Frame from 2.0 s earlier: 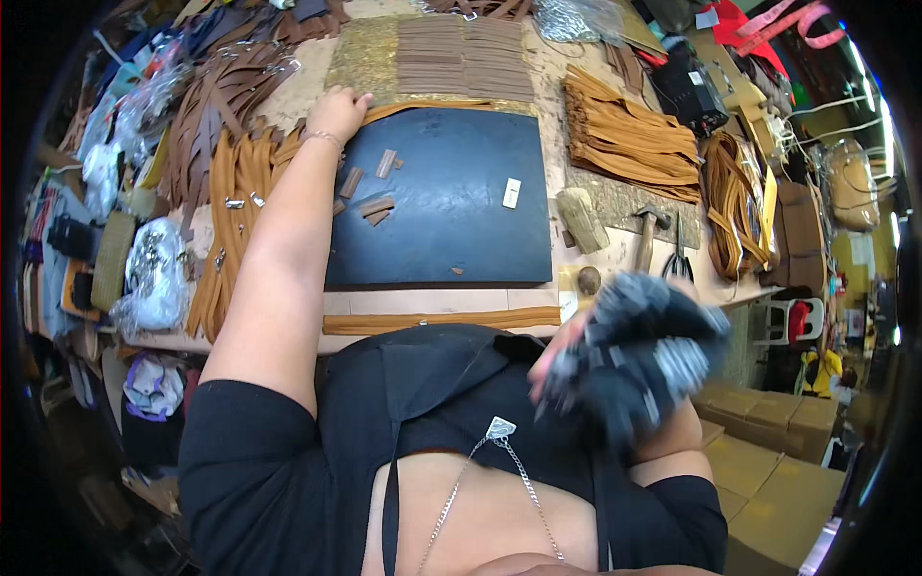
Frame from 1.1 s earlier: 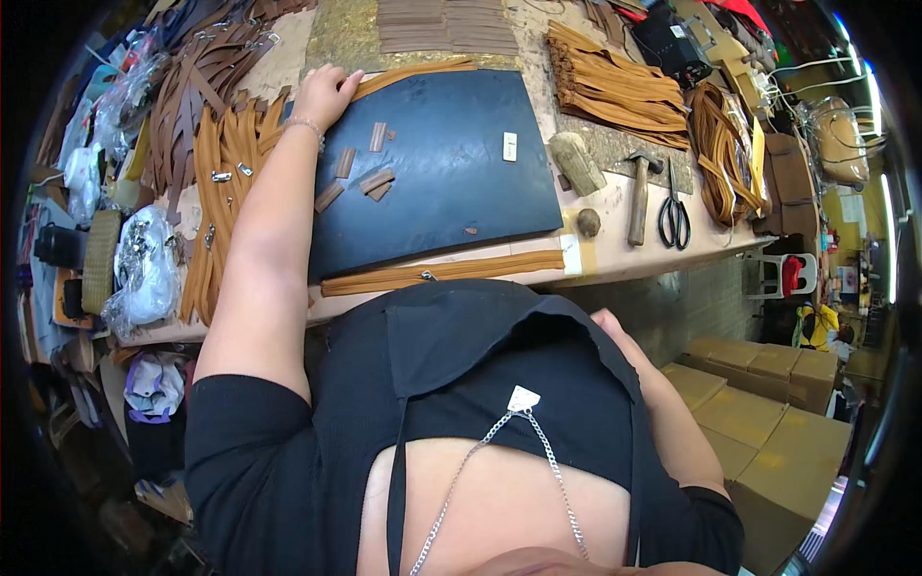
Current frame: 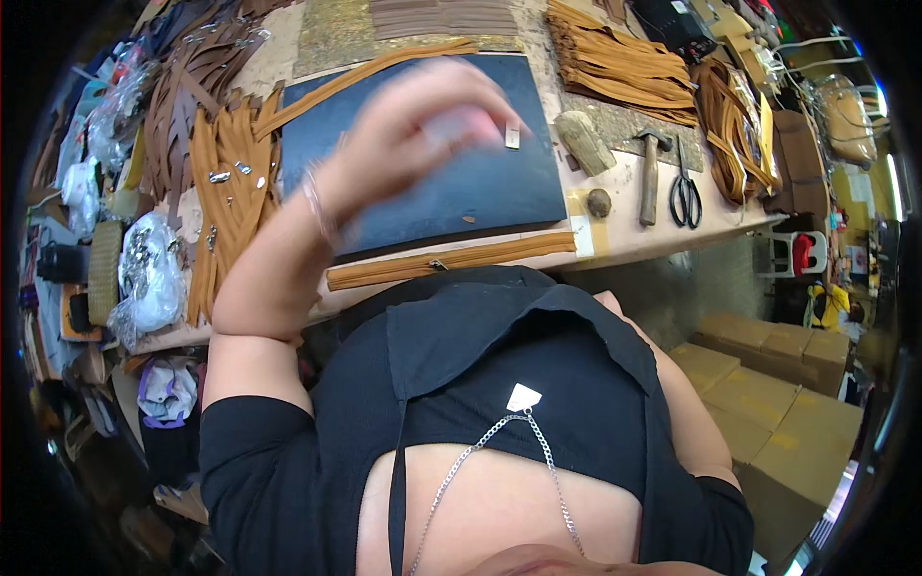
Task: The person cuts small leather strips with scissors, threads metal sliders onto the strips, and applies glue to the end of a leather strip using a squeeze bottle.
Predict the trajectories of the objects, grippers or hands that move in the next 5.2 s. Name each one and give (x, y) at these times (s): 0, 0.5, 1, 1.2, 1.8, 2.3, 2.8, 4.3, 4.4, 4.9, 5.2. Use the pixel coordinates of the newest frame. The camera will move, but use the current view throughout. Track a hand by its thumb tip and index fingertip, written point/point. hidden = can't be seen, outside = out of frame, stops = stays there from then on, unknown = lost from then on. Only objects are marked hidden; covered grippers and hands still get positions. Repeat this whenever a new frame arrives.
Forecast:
black-handled scissors: (684, 190) (684, 190) (684, 190) (684, 190) (684, 190) (684, 190) (680, 195) (595, 271) (594, 272) (678, 224) (684, 191)
tan zipper strip with metal slider: (452, 258) (452, 258) (452, 258) (452, 258) (452, 258) (556, 241) (489, 257) (487, 253) (486, 255) (358, 243) (263, 266)
left hand: (477, 156)/(494, 131) outside/(557, 567) (643, 321)/(653, 306) (573, 313)/(573, 297) (560, 298)/(552, 285) (552, 247)/(550, 226) (561, 228)/(557, 228) (563, 206)/(556, 212) (562, 209)/(555, 215) (445, 174)/(433, 185) (280, 177)/(268, 180)
right hand: (582, 336)/(586, 318) (567, 315)/(570, 297) (593, 347)/(594, 326) (574, 331)/(575, 313) (571, 325)/(577, 307) (624, 244)/(621, 232) (669, 204)/(676, 202) (582, 303)/(587, 283) (585, 301)/(589, 287) (664, 224)/(673, 224) (683, 188)/(698, 184)

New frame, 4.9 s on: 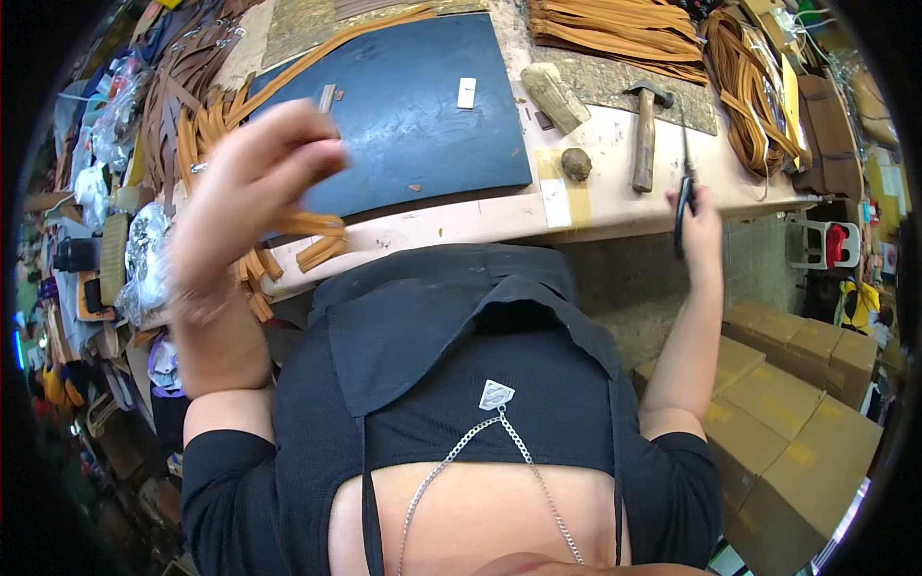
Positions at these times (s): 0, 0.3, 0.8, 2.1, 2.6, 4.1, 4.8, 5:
black-handled scissors: (684, 194) (695, 158) stops
tan zipper strip with metal slider: (295, 223) (216, 253) (217, 230) (202, 217) (236, 195) (257, 194) (246, 182) (245, 180)
small brown leather tab: (327, 98) (327, 98) (327, 98) (332, 111) (328, 100) (430, 154) stops
left hand: (329, 148)/(325, 160) (188, 178)/(185, 181) (399, 132)/(401, 103) (333, 203)/(329, 187) (393, 197)/(396, 181) (408, 187)/(417, 169) stops
right hand: (667, 195)/(680, 195) (694, 155)/(712, 150) (418, 258)/(404, 247) (350, 107)/(343, 102) (341, 99)/(341, 91) (436, 147)/(446, 142) stops

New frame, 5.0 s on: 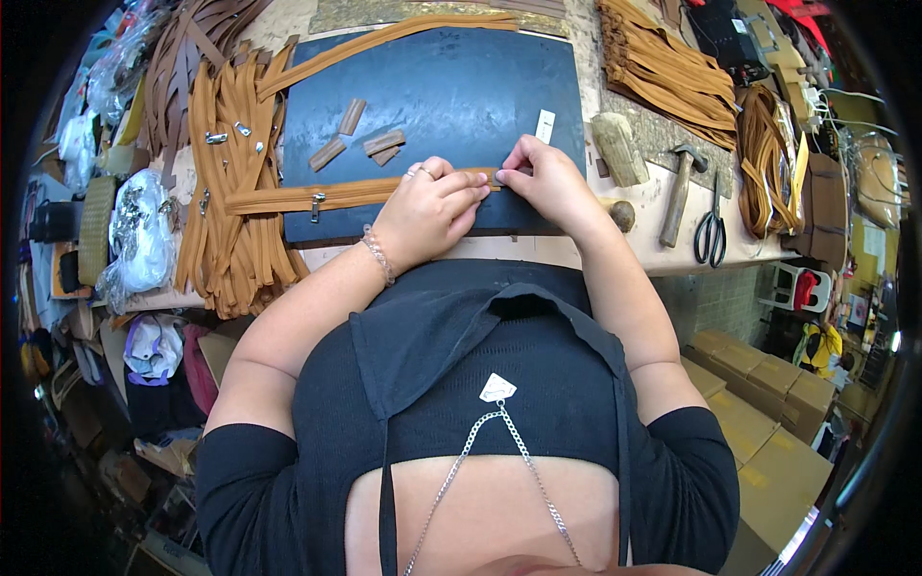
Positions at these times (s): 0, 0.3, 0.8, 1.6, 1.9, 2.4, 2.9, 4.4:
tan zipper strip with metal slider: (360, 192) (356, 196) (357, 201) (354, 196) (356, 204) (375, 212) (381, 208) (386, 200)
small brown leather tab: (496, 177) (500, 175) (507, 171) (495, 177) (490, 174) (507, 195) (497, 193) (491, 196)
right hand: (502, 175)/(515, 170) (506, 172)/(519, 167) (514, 168)/(520, 162) (502, 176)/(515, 170) (499, 173)/(512, 162) (514, 207)/(515, 202) (501, 198)/(508, 194) (508, 214)/(501, 197)

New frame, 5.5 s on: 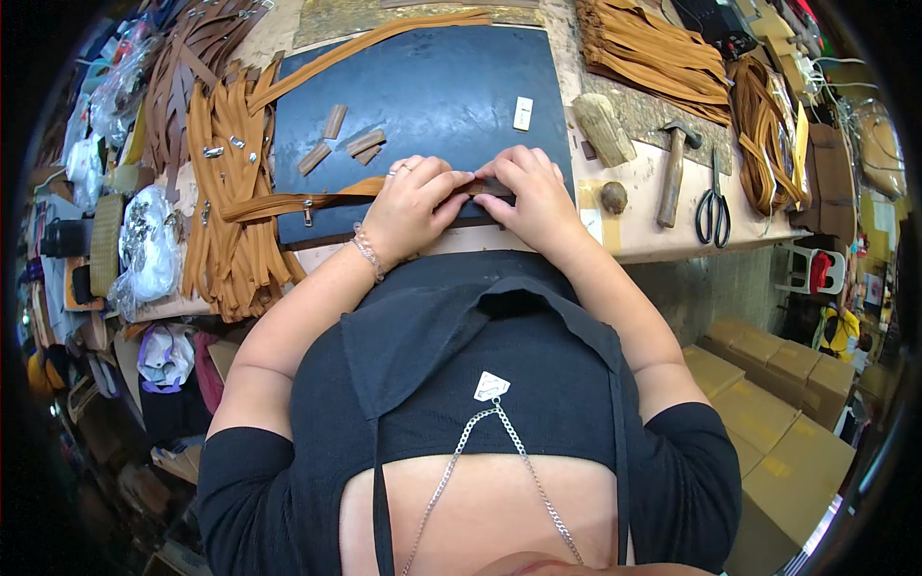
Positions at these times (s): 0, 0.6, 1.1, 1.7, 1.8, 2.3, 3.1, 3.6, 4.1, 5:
tan zipper strip with metal slider: (354, 193) (304, 217) (310, 204) (295, 209) (238, 202) (238, 202) (327, 188) (290, 221) (284, 232) (275, 232)
small brown leather tab: (487, 186) (483, 181) (492, 180) (521, 150) (510, 122) (475, 105) stops
glue squeeze bottle: (130, 179) (130, 179) (130, 179) (130, 179) (130, 179) (119, 171) (594, 175) (610, 179) (601, 150) (571, 187)
left hand: (458, 197)/(464, 182) (465, 195)/(463, 185) (446, 193)/(447, 177) (445, 176)/(438, 168) (388, 128)/(376, 117) (121, 153)/(114, 168) (444, 142)/(436, 129) (434, 200)/(432, 200) (450, 229)/(446, 234) (443, 242)/(443, 243)
right hand: (488, 197)/(485, 177) (492, 188)/(494, 177) (492, 185)/(497, 170) (530, 156)/(534, 145) (519, 135)/(516, 124) (488, 137)/(478, 114) (605, 215)/(613, 164) (631, 217)/(644, 162) (619, 181)/(647, 114) (596, 185)/(608, 128)

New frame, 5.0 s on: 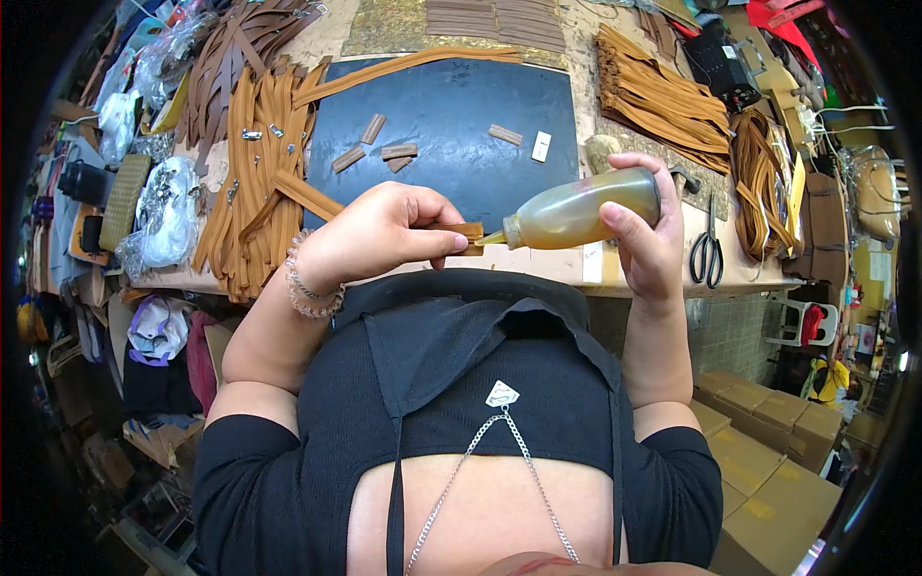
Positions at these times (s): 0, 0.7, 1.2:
tan zipper strip with metal slider: (320, 203) (338, 187) (335, 206)
glue squeeze bottle: (579, 210) (610, 191) (595, 193)
left hand: (463, 245)/(462, 248) (449, 216)/(454, 207) (450, 223)/(444, 236)
right hand: (602, 207)/(616, 160) (631, 190)/(646, 152) (615, 188)/(632, 148)

